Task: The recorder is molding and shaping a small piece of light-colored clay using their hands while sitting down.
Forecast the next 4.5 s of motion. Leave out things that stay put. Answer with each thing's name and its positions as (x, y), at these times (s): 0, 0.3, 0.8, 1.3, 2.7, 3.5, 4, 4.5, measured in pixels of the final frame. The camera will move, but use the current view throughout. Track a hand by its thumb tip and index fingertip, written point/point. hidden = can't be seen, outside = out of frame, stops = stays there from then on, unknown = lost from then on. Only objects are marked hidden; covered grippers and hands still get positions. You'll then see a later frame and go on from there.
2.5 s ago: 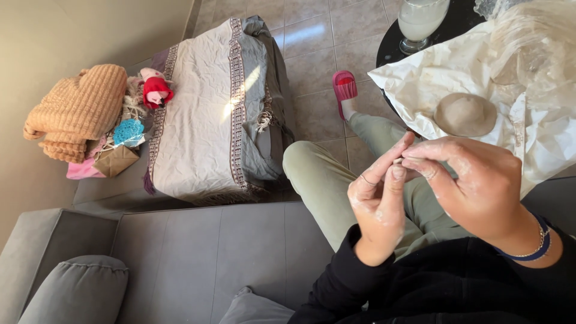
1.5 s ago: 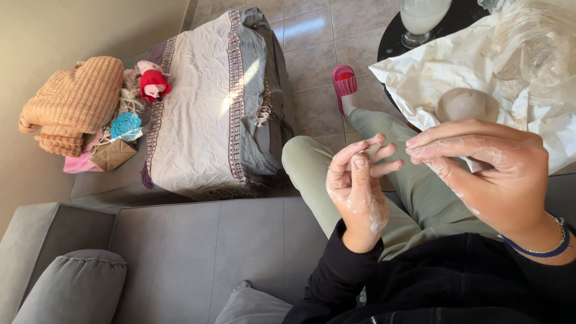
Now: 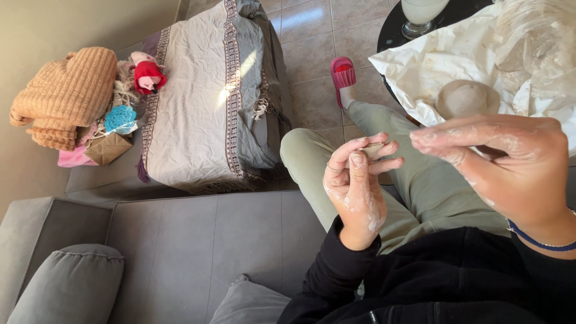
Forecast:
flattened piece of clay: (373, 149) (373, 151) (379, 148) (375, 153) (392, 157) stops
left hand: (356, 155)/(366, 140) (357, 156)/(365, 140) (363, 157)/(370, 141) (359, 160)/(366, 144) (376, 165)/(382, 150) (377, 167)/(381, 151) (371, 167)/(375, 149) (373, 170)/(377, 152)
right hand: (437, 138)/(430, 128) (436, 146)/(440, 138) (437, 142)/(445, 131) (443, 148)/(455, 135) (447, 147)/(447, 132) (491, 146)/(495, 128) (511, 100)/(516, 90) (495, 102)/(486, 91)

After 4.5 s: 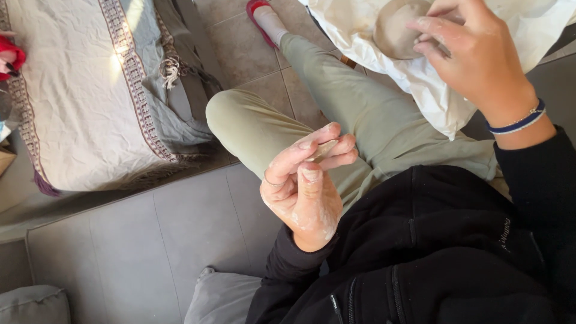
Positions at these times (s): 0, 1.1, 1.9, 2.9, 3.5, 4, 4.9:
flattened piece of clay: (323, 149) (317, 155) (340, 139) (356, 150) (319, 147) (331, 150) (331, 153)
left hand: (308, 169)/(307, 146) (299, 176)/(305, 155) (326, 159)/(335, 147) (357, 155)/(352, 143) (311, 154)/(309, 140) (326, 156)/(323, 145) (329, 158)/(325, 146)
right hand: (427, 42)/(417, 31) (427, 44)/(443, 19) (396, 138)/(377, 95) (378, 149)/(378, 137) (413, 125)/(400, 111) (403, 108)/(399, 98) (455, 77)/(393, 77)

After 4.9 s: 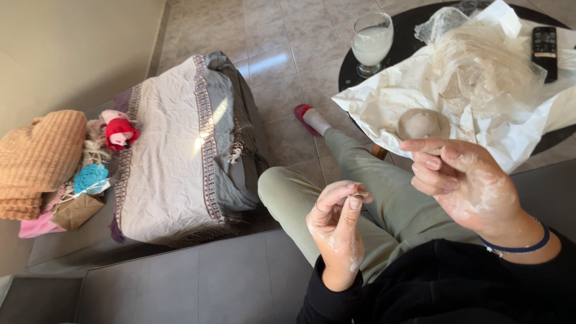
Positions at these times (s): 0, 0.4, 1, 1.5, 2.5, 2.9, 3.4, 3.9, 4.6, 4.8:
tiny clay ball: (434, 148) (422, 161) hidden hidden hidden hidden hidden (418, 164) hidden hidden
right hand: (452, 150)/(409, 147) (432, 168)/(408, 156) (427, 174)/(413, 175) (423, 188)/(434, 174) (430, 161)/(415, 153) (425, 174)/(425, 166) (425, 167)/(414, 159) (428, 163)/(420, 158) (422, 174)/(417, 169) (421, 175)/(412, 142)

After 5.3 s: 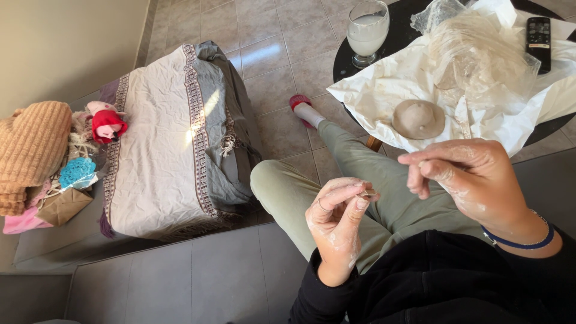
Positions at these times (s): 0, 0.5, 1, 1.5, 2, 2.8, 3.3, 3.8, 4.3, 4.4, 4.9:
tiny clay ball: hidden (417, 178) (410, 175) (409, 169) hidden hidden hidden (393, 201) hidden hidden hidden
left hand: (365, 200)/(361, 189) (363, 197)/(360, 187) (363, 197)/(361, 188) (367, 198)/(365, 187) (367, 197)/(364, 188) (389, 210)/(405, 202) (393, 206)/(396, 198) (388, 204)/(392, 193) (373, 203)/(391, 184) (373, 203)/(391, 184) (382, 204)/(391, 196)
right hand: (424, 167)/(407, 162) (416, 185)/(418, 175) (414, 178)/(411, 170) (413, 176)/(405, 154) (416, 171)/(406, 162) (402, 220)/(404, 198) (397, 209)/(403, 192) (391, 211)/(395, 182) (393, 200)/(402, 186) (396, 201)/(408, 185) (393, 198)/(393, 189)

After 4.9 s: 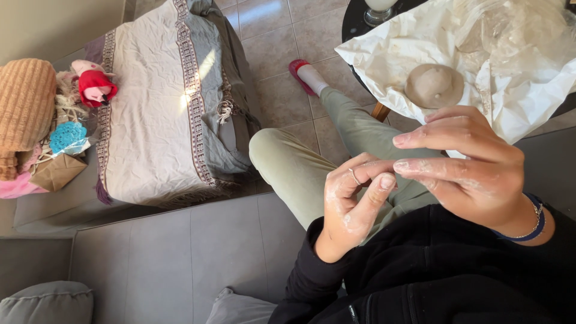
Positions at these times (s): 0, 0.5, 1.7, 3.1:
tiny clay ball: hidden hidden (407, 170) (398, 239)
left hand: (390, 178)/(400, 170) (395, 179)/(402, 171) (374, 174)/(404, 174) (272, 166)/(290, 177)
right hand: (402, 172)/(404, 162) (400, 176)/(407, 159) (415, 173)/(426, 164) (401, 242)/(394, 239)

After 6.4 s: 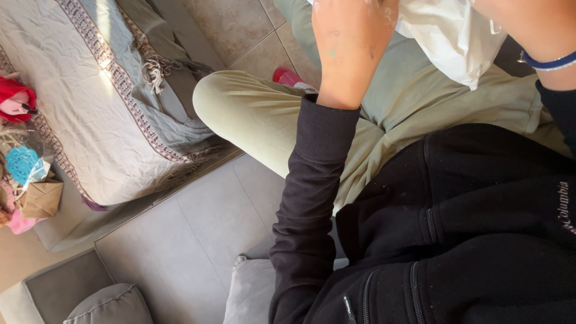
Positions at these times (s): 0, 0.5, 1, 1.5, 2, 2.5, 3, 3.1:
left hand: outside outside/(376, 10) (293, 28)/outside (337, 86)/(314, 79) (310, 118)/(288, 131) (277, 141)/(240, 155) (280, 144)/(250, 159) (280, 145)/(251, 160)

